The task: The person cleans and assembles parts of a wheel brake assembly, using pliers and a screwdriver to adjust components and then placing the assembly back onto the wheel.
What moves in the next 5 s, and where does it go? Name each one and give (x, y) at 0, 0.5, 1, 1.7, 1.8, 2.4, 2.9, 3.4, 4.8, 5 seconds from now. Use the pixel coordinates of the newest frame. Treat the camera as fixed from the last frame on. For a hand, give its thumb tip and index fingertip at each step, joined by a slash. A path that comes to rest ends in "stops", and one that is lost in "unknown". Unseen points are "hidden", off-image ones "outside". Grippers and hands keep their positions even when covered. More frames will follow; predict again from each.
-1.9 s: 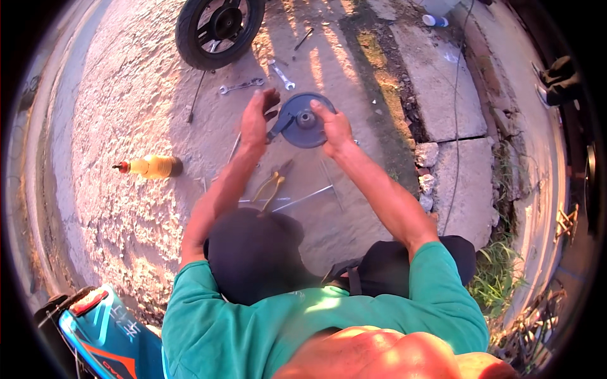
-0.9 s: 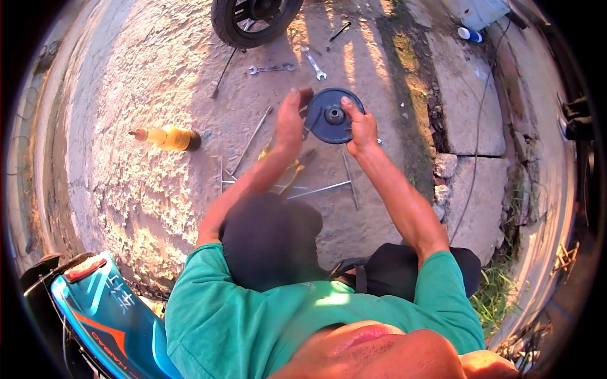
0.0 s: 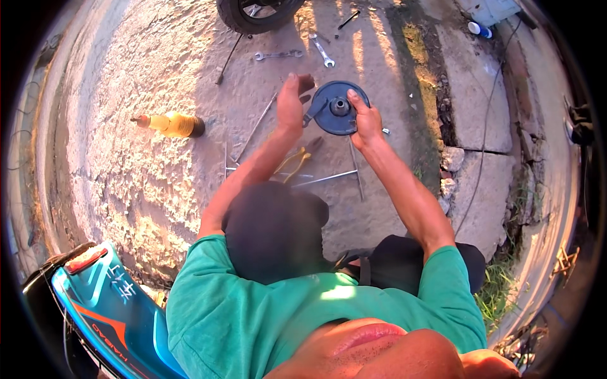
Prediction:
round dark brake plate with lever arm: (340, 108) (341, 106) (340, 108) (339, 110) (340, 110) (332, 124) (288, 77) (293, 82) stops
black scooter wheel with tire: (261, 5) (261, 5) (261, 5) (261, 5) (261, 5) (261, 5) (261, 5) outside (417, 49) (433, 78)
left hand: (287, 75)/(308, 76) (280, 67)/(302, 68) (278, 67)/(298, 68) (291, 78)/(307, 79) (285, 75)/(304, 77) (321, 108)/(325, 110) (301, 90)/(292, 76) outside (389, 25)/outside (428, 65)/(414, 40)
right hand: (351, 91)/(347, 92) (352, 91)/(347, 92) (351, 93)/(346, 93) (349, 95)/(345, 95) (350, 95)/(345, 96) (345, 100)/(334, 105) (349, 98)/(344, 102) (352, 96)/(347, 100) (424, 48)/(412, 49) (447, 44)/(431, 46)

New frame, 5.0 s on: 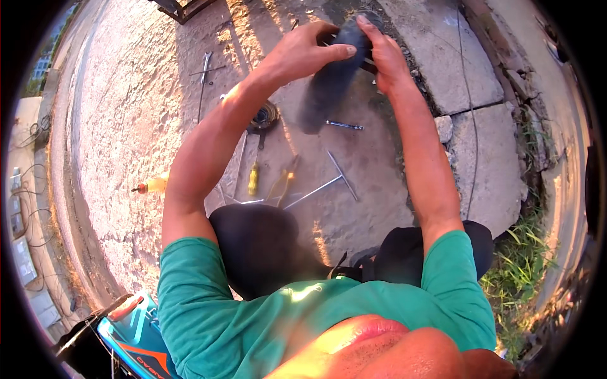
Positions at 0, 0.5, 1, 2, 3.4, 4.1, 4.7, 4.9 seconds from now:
black scooter wheel with tire: (339, 71) (359, 78) (356, 78) (355, 78) (345, 80) stops
left hand: (349, 53)/(333, 33) (351, 54)/(346, 47) (346, 45)/(345, 53) (344, 41)/(345, 52) (345, 43)/(343, 51) (335, 45)/(332, 53) (335, 43)/(333, 46) (335, 44)/(336, 47)
right hand: (365, 21)/(359, 29) (371, 36)/(375, 34) (361, 37)/(364, 34) (360, 37)/(362, 34) (358, 34)/(358, 32) (345, 36)/(349, 32) stops

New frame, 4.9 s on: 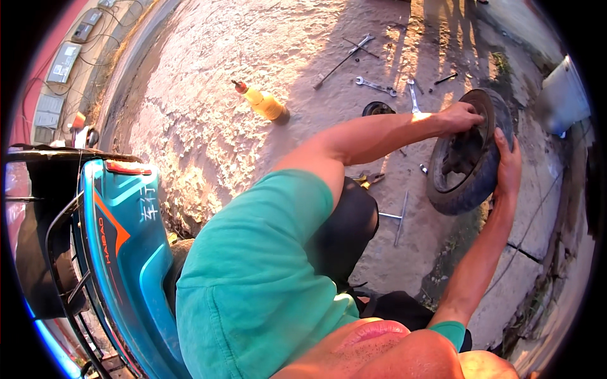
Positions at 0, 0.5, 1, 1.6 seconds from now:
black scooter wheel with tire: (469, 153) (473, 154) (475, 161) (485, 151)
left hand: (480, 122)/(477, 123) (462, 121)/(458, 121) (411, 102)/(405, 98) (492, 139)/(500, 113)
right hand: (500, 129)/(500, 127) (502, 129)/(503, 129) (505, 137)/(509, 125) (507, 151)/(508, 135)

